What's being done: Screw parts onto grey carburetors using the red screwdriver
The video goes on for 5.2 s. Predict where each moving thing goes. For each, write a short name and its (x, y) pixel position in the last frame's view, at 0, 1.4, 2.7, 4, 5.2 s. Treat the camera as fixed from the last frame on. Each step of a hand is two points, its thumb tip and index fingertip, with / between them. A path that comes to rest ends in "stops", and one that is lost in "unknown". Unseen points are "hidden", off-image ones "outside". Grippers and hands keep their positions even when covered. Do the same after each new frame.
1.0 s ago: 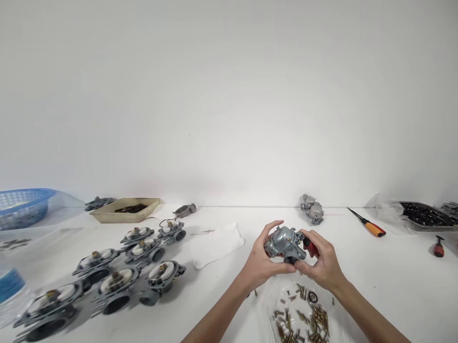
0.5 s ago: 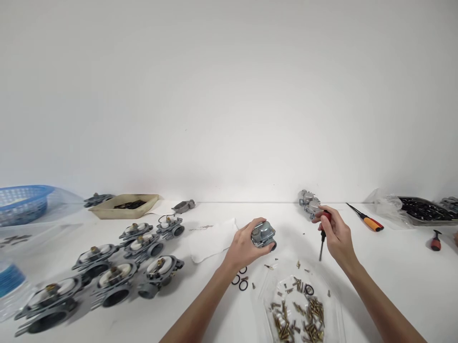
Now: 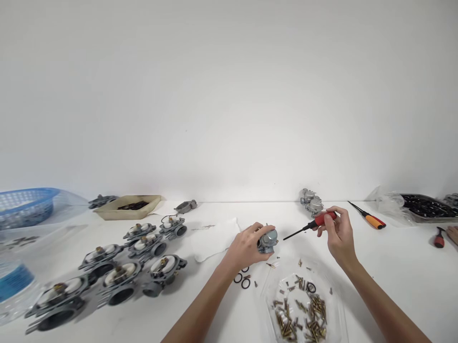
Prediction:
right hand: (327, 214)/(327, 212) (321, 218)/(321, 215) (313, 220)/(313, 217) (319, 216)/(313, 214) (314, 220)/(313, 221)

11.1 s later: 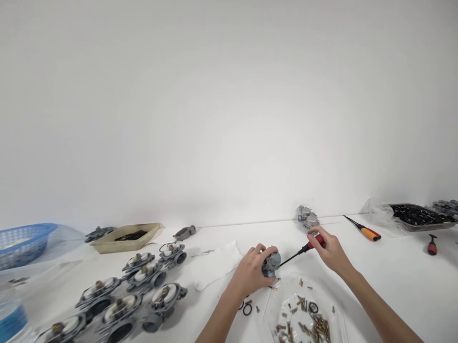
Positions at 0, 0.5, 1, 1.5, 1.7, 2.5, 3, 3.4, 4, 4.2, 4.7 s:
grey metal carburetor: (271, 264) (272, 264) (272, 263) (272, 263) (272, 264) (272, 263) (272, 263) (272, 263) (262, 254) (264, 254) (272, 259)
long red-handled screwdriver: (303, 250) (304, 250) (303, 249) (304, 250) (303, 249) (304, 249) (304, 251) (303, 249) (315, 237) stops
left hand: (270, 278)/(277, 253) (271, 277)/(278, 253) (272, 277)/(278, 252) (272, 277)/(278, 252) (272, 277)/(278, 252) (272, 277)/(278, 252) (272, 277)/(278, 252) (272, 276)/(278, 252) (271, 258)/(262, 245) (273, 260)/(263, 245) (278, 272)/(275, 246)
right hand: (309, 237)/(308, 236) (311, 237)/(308, 234) (310, 237)/(308, 230) (312, 237)/(309, 235) (311, 239)/(308, 232) (314, 237)/(309, 234) (313, 239)/(310, 234) (309, 240)/(309, 235) (323, 225)/(327, 222) (319, 227)/(323, 223) (320, 227)/(323, 224)

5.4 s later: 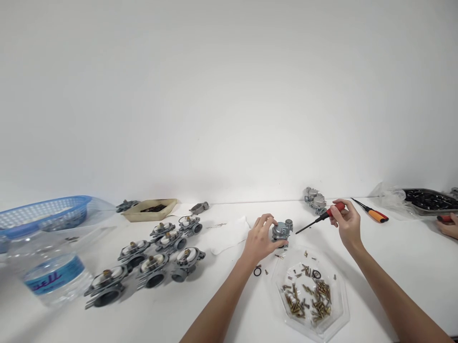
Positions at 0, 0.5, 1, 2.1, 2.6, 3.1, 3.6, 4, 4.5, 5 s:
long red-handled screwdriver: (322, 217) (317, 220) (316, 222) (309, 224) (308, 225) (309, 225) (311, 227) stops
left hand: (285, 239)/(277, 227) (290, 238)/(285, 219) (285, 243)/(286, 226) (285, 244)/(286, 226) (284, 244)/(285, 227) (283, 243)/(285, 227) (284, 244)/(286, 227) (281, 241)/(281, 224) (281, 243)/(283, 225) (281, 244)/(284, 226)
right hand: (331, 206)/(333, 204) (326, 208)/(328, 205) (322, 211)/(325, 207) (317, 218)/(314, 206) (314, 218)/(316, 215) (314, 217)/(317, 216) (317, 214)/(318, 216) (316, 213)/(317, 220) (317, 216)/(313, 217) (316, 215)/(315, 217)

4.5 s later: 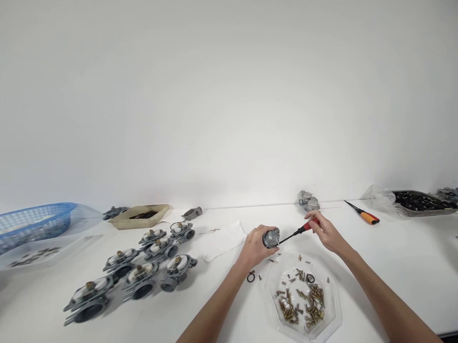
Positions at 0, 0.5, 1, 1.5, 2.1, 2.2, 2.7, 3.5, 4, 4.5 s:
right hand: (310, 220)/(307, 220) (309, 219)/(308, 221) (306, 218)/(311, 230) (306, 223)/(310, 227) (309, 220)/(307, 218) (311, 217)/(308, 221) (309, 219)/(310, 217) (308, 220)/(308, 223) (307, 221)/(308, 220) (306, 220)/(307, 219)

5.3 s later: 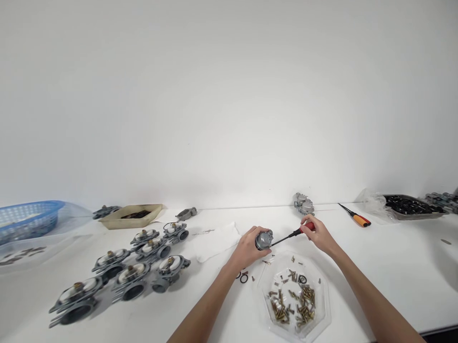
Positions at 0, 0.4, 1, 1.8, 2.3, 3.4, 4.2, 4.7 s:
grey metal carburetor: (264, 240) (264, 240) (263, 240) (264, 240) (264, 241) (271, 248) (269, 245) (267, 243)
left hand: (268, 249)/(269, 232) (269, 249)/(269, 233) (269, 250)/(269, 232) (268, 250)/(269, 233) (268, 251)/(269, 233) (272, 254)/(278, 238) (270, 254)/(275, 237) (270, 252)/(273, 235)
right hand: (300, 225)/(303, 226) (300, 226)/(301, 226) (299, 225)/(302, 230) (306, 215)/(310, 216) (301, 218)/(304, 219) (301, 223)/(301, 219) (300, 224)/(301, 219) (304, 221)/(307, 214)

